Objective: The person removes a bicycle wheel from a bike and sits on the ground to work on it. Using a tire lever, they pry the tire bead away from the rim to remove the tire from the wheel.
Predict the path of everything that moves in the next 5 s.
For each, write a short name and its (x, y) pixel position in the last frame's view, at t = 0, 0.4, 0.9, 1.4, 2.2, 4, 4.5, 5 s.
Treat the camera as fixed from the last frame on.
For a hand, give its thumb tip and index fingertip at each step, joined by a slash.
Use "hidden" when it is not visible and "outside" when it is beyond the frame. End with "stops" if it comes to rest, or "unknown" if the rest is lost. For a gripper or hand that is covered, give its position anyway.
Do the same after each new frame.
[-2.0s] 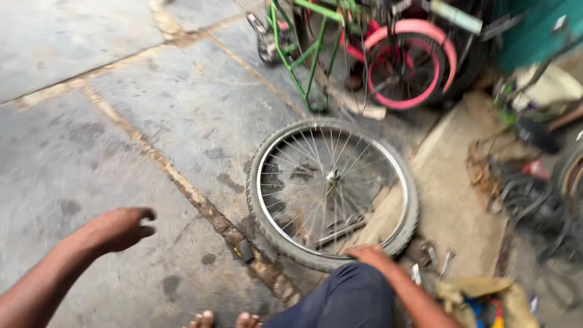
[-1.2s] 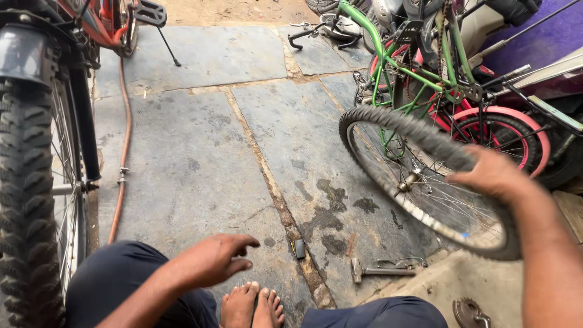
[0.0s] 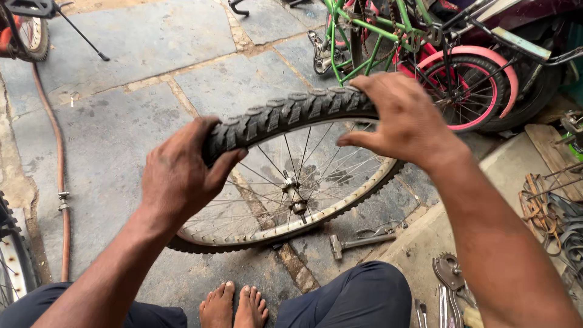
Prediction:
bicycle wheel with knobby black tire: (293, 187) (298, 188) (299, 187) (230, 180) (269, 176) hidden (339, 169) (300, 145)
metal tire lever: hidden hidden hidden hidden hidden (417, 314) (415, 310) (423, 294)
metal tire lever: hidden hidden hidden hidden hidden (424, 321) (421, 312) (426, 298)
left hand: (242, 157)/(216, 133) (249, 150)/(226, 145) (255, 145)/(227, 123) (249, 134)/(237, 69) (269, 135)/(239, 113) unknown
right hand: (343, 144)/(357, 82) (325, 126)/(347, 98) (319, 124)/(350, 88) (340, 121)/(355, 107) (329, 117)/(345, 106) outside (421, 327)/(433, 324) (424, 301)/(422, 301)

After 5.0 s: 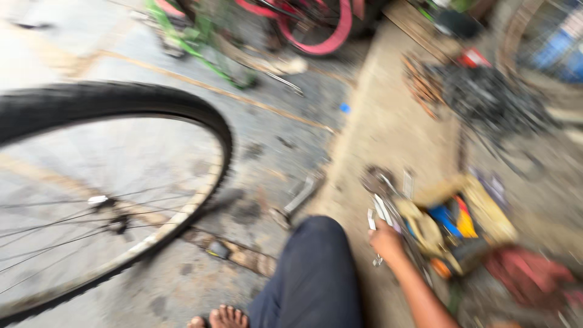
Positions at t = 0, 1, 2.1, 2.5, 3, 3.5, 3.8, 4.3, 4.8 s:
bicycle wheel with knobby black tire: (100, 205) outside outside (20, 270) (31, 245) (32, 257) (28, 253) (92, 247) (84, 264)
metal tire lever: (372, 221) outside outside outside outside outside outside (33, 269) outside
metal tire lever: (375, 223) (101, 84) outside outside outside (139, 131) (209, 139) (142, 140) (32, 144)
left hand: (73, 167)/(35, 128) outside outside outside outside outside outside outside outside
right hand: (372, 229)/(371, 229) (73, 145)/(64, 98) outside outside/(4, 155) outside outside (186, 200)/(185, 133) (30, 190)/(40, 120) outside/(48, 152)

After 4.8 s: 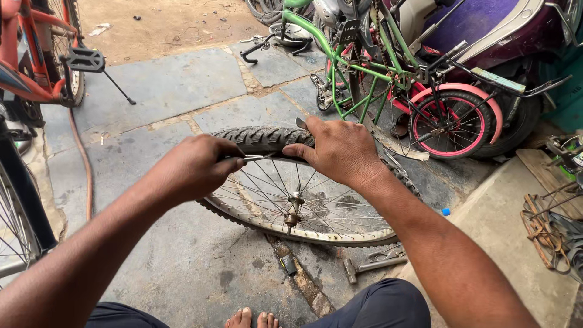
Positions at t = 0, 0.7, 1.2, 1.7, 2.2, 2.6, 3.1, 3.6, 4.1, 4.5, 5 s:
bicycle wheel with knobby black tire: (295, 200) (288, 197) (288, 190) (297, 190) (299, 190) (302, 189) (306, 187) (314, 196) (312, 204) (237, 231) (227, 244)
metal tire lever: (246, 159) hidden hidden (272, 132) (280, 133) (285, 147) (304, 149) (326, 153) (307, 195) (259, 222) (266, 276)
metal tire lever: (302, 124) (277, 108) (273, 101) (295, 94) (303, 94) (307, 101) (338, 105) (346, 197) (352, 269) (361, 201) (323, 190)
left hand: (242, 163)/(237, 165) (237, 143)/(236, 149) (240, 138)/(241, 140) (264, 144)/(264, 146) (272, 143)/(272, 147) (288, 148)/(285, 152) (319, 152)/(310, 133) (342, 159)/(336, 152) (313, 170)/(311, 181) (272, 194)/(275, 198) (284, 243)/(280, 232)
right hand: (285, 151)/(316, 131) (262, 139)/(295, 118) (257, 124)/(289, 106) (278, 118)/(307, 107) (288, 117)/(315, 107) (290, 126)/(319, 114) (346, 113)/(338, 104) (376, 242)/(365, 229) (363, 276)/(357, 261) (359, 211)/(342, 199) (329, 190)/(320, 184)

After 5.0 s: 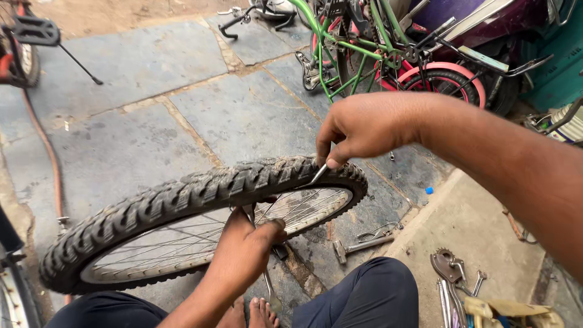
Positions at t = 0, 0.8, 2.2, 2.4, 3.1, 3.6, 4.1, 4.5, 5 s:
bicycle wheel with knobby black tire: (219, 228) (214, 235) (207, 230) (199, 228) (212, 217) (222, 215) (232, 198) (228, 196) (224, 200)
metal tire lever: (261, 260) (293, 279) (281, 265) (284, 260) (294, 219) (279, 205) (273, 165) (271, 162) (258, 170)
metal tire lever: (322, 171) hidden (326, 171) (328, 169) (333, 161) (323, 163) (306, 164) (303, 166) (304, 174)
left hand: (279, 226)/(274, 214) (300, 250)/(291, 239) (282, 230)/(285, 234) (284, 228)/(285, 220) (296, 199)/(287, 204) (280, 179)/(282, 173) (276, 160)/(269, 151) (281, 148)/(281, 152) (273, 161)/(280, 172)
right hand: (329, 171)/(318, 164) (348, 207)/(336, 195) (337, 175)/(332, 164) (334, 185)/(334, 175) (336, 172)/(339, 169) (332, 173)/(333, 165) (301, 172)/(297, 175) (303, 174)/(297, 181) (310, 197)/(308, 196)

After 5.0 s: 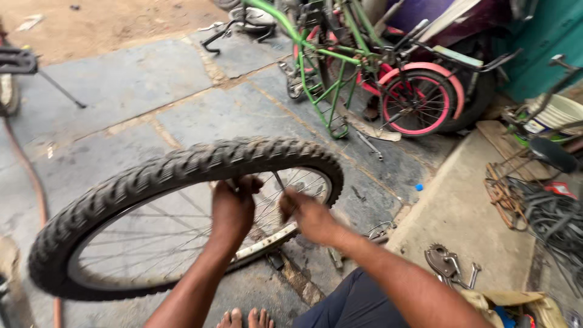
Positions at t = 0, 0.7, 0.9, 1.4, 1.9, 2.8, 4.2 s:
bicycle wheel with knobby black tire: (200, 219) (200, 237) (194, 235) (192, 243) (193, 249) (181, 259) (186, 252)
metal tire lever: (233, 186) (238, 200) (233, 202) (243, 244) (246, 273) (242, 283) (253, 264)
metal tire lever: (282, 187) (282, 213) (303, 197) (337, 211) (323, 187) (306, 186) (318, 197)
left hand: (248, 176)/(256, 186) (254, 188)/(251, 190) (254, 198)/(240, 194) (255, 220)/(255, 203) (259, 243)/(250, 228) (246, 258)/(251, 254) (256, 245)/(258, 237)
right hand: (289, 209)/(288, 208) (287, 227)/(283, 225) (317, 217)/(311, 212) (340, 219)/(337, 213) (332, 184)/(328, 179) (310, 189)/(311, 184) (329, 198)/(326, 190)

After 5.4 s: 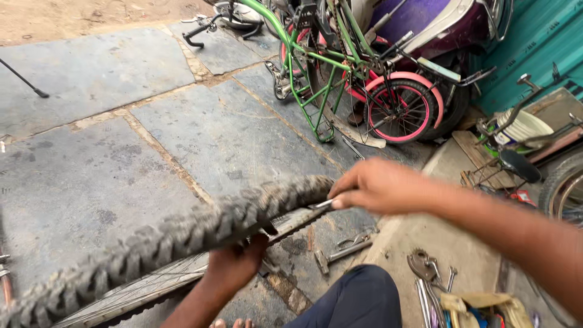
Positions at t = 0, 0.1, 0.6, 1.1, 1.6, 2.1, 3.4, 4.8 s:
bicycle wheel with knobby black tire: (173, 257) (174, 258) (180, 272) (188, 253) (191, 238) (169, 261) (189, 256) (200, 210)
metal tire lever: (260, 260) (262, 260) (271, 260) (280, 261) (284, 245) (252, 243) hidden (241, 166)
metal tire lever: (328, 202) (335, 200) (317, 210) (330, 205) (341, 197) (325, 225) (320, 213) (271, 166)
left hand: (268, 236)/(268, 222) (265, 240)/(267, 221) (269, 265)/(275, 249) (283, 231)/(285, 224) (295, 214)/(292, 205) (259, 225)/(268, 217) (286, 250)/(286, 246) (248, 162)/(249, 159)
right hand: (328, 209)/(325, 200) (343, 202)/(334, 197) (318, 215)/(318, 207) (325, 204)/(328, 197) (346, 206)/(351, 202) (337, 231)/(331, 216) (314, 214)/(322, 202) (277, 179)/(272, 177)

